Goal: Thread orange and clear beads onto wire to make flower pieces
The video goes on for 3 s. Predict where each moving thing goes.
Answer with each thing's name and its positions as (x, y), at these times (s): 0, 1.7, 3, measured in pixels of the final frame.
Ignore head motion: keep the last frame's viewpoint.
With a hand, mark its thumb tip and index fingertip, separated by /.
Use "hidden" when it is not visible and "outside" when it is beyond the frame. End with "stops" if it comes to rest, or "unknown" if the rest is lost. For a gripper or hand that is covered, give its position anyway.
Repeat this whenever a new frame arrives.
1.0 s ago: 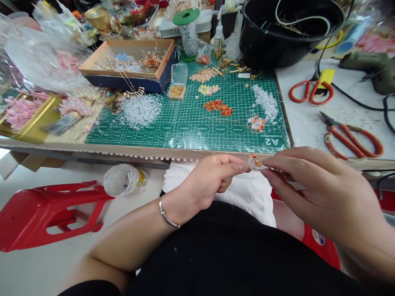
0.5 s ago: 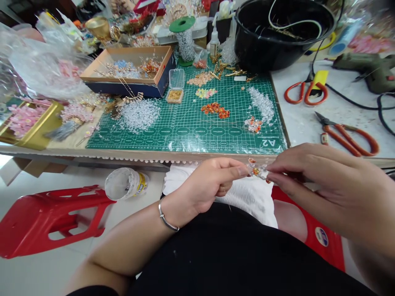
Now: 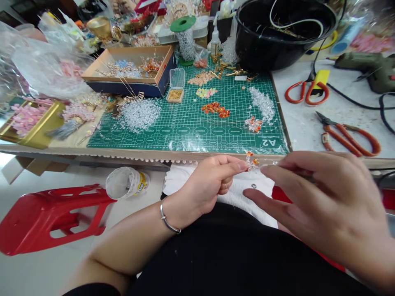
orange and clear beaded flower sprig: (252, 161) (265, 184) (261, 172)
left hand: (252, 164)/(244, 173) (260, 176)/(255, 185) (266, 171)/(256, 178)
right hand: (255, 191)/(261, 177) (279, 185)/(267, 186) (268, 180)/(261, 183)

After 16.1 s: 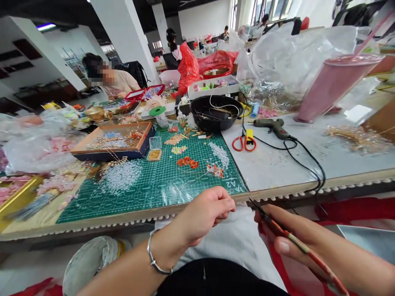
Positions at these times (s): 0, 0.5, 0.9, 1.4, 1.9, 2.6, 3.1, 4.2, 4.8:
red-handled pliers: (285, 235) (297, 236) (271, 167) stops
thin piece of wire: (243, 205) (247, 208) (234, 203) (230, 204) (239, 190) (219, 200) (238, 231) (225, 230) (225, 229)
left hand: (237, 202)/(230, 209) (245, 218)/(237, 225) (230, 200)/(227, 208) (236, 207)/(233, 217) (190, 163)/(194, 168) (230, 199)/(229, 202) (227, 221)/(224, 222) (217, 222)/(214, 219) (217, 220)/(214, 219)
right hand: (270, 240)/(256, 225) (273, 239)/(274, 235) (270, 169)/(266, 162) (232, 200)/(230, 201) (244, 190)/(248, 200) (227, 204)/(226, 209) (252, 242)/(247, 242) (237, 236)/(235, 242) (236, 236)/(234, 242)

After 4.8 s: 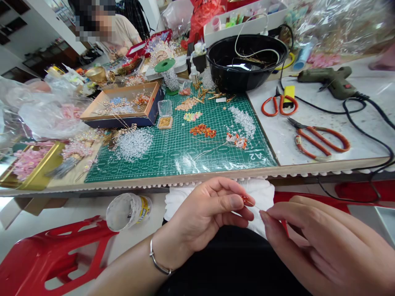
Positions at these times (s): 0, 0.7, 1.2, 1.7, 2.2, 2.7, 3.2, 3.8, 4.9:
thin piece of wire: (257, 209) (245, 196) (249, 177) hidden hidden hidden (260, 180) (257, 208) (253, 210)
small orange bead: (245, 198) (250, 199) (252, 191) stops
left hand: (248, 199)/(241, 196) (238, 194)/(246, 197) (241, 152)/(246, 154) (237, 115)/(242, 119) (221, 117)/(224, 121) (222, 115)/(225, 120) (248, 163)/(228, 157) (253, 204)/(227, 190) (251, 210)/(226, 192)
right hand: (272, 219)/(269, 225) (253, 201)/(249, 204) (254, 180)/(256, 188) (236, 177)/(247, 183) (247, 189)/(244, 198) (251, 193)/(253, 204) (275, 184)/(278, 201) (270, 220)/(265, 225) (265, 220)/(257, 224)

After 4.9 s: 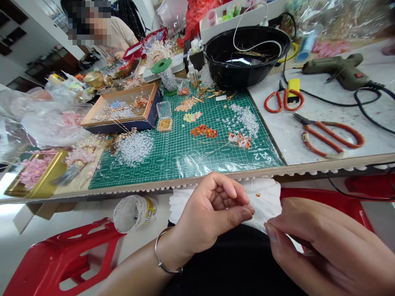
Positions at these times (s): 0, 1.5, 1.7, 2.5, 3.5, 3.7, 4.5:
thin piece of wire: (260, 220) (260, 195) (254, 194) (279, 199) (262, 192) (263, 195) (273, 186)
left hand: (258, 220)/(230, 200) (218, 115)/(218, 122) unknown
right hand: (275, 229)/(266, 237) (271, 191)/(266, 204) (265, 193)/(274, 211) (290, 209)/(288, 219) (263, 197)/(254, 195) (265, 197)/(266, 207) (281, 191)/(285, 204)

